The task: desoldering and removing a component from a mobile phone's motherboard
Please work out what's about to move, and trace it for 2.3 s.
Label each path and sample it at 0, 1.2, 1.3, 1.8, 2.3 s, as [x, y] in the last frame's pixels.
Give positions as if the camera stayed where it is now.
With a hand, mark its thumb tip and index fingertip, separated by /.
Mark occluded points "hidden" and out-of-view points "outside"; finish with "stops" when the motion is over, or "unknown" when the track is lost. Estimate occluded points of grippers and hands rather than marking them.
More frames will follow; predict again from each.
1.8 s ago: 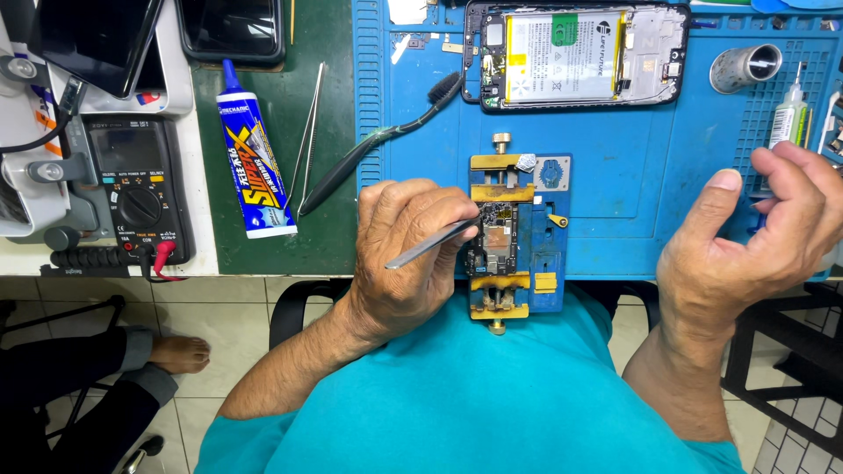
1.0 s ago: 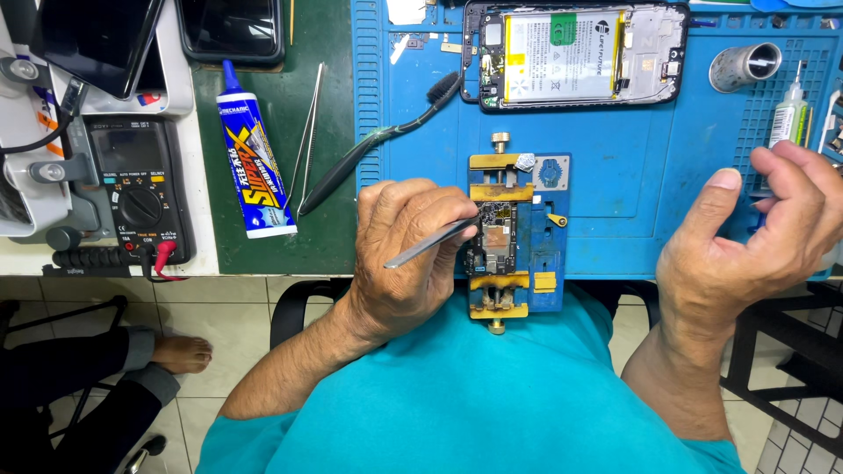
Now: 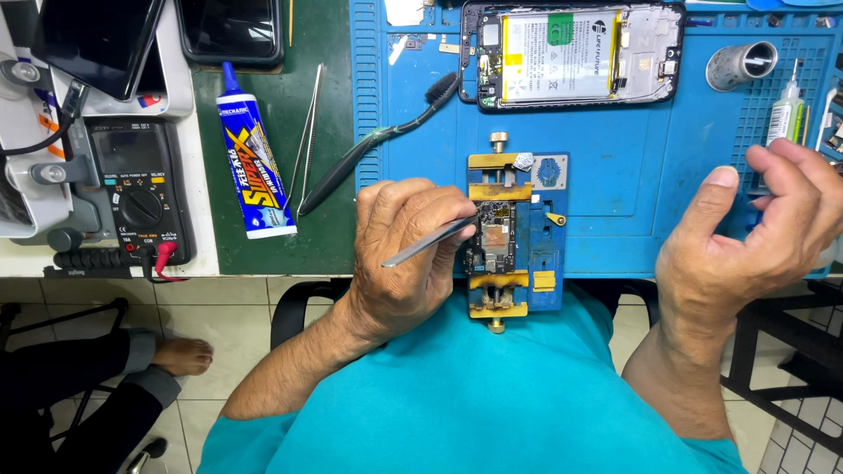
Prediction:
metal tweezers: [429, 241] [428, 243] [428, 244] [364, 239] [323, 235]
left hand: [465, 226]/[468, 205] [465, 228]/[467, 206] [464, 227]/[467, 205] [415, 224]/[413, 200] [377, 234]/[380, 209]
right hand: [734, 170]/[754, 153] [732, 169]/[752, 153] [732, 168]/[751, 154] [583, 266]/[663, 202] [449, 293]/[543, 205]

